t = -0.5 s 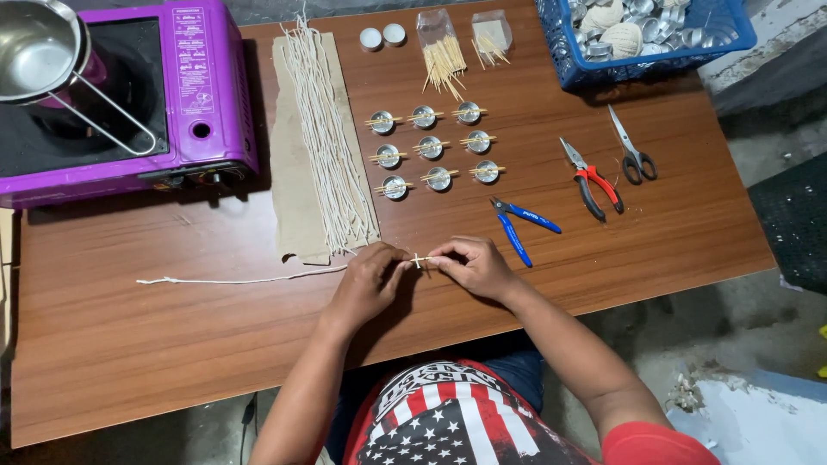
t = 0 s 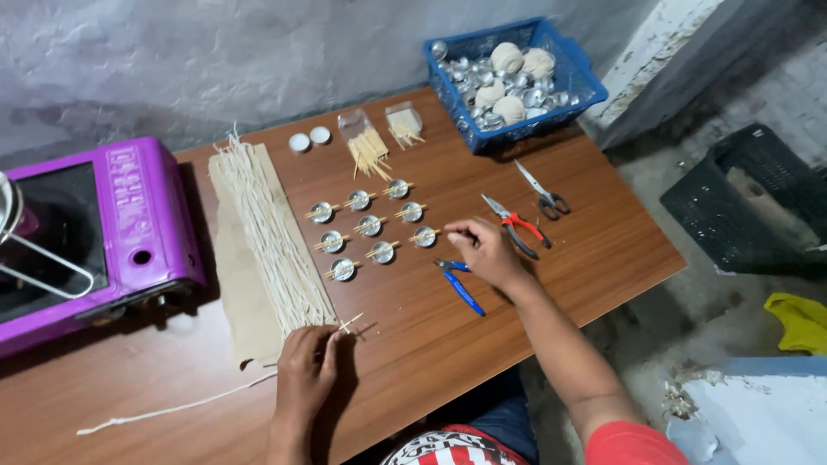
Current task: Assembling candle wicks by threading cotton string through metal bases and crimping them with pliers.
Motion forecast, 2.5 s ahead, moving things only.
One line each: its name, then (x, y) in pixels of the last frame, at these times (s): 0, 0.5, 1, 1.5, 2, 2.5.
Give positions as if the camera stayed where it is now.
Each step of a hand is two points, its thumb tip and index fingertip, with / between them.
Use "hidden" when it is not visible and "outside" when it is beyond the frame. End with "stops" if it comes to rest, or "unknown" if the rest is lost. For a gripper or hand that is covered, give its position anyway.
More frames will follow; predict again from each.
cotton wick string with toothpick holder: (226, 393) (216, 393) (214, 392) (215, 393) (209, 398) (211, 401)
small metal tealight cup: hidden (491, 101) (482, 106) (479, 121) (420, 223) (324, 173)
left hand: (337, 336)/(337, 332) (338, 326)/(337, 327) (334, 329)/(330, 323) (332, 330)/(331, 323) (317, 332)/(314, 323) (319, 330)/(317, 327)
right hand: (452, 235)/(446, 229) (487, 110)/(487, 109) (474, 112)/(478, 109) (464, 137)/(475, 107) (410, 245)/(416, 212) (323, 191)/(316, 166)

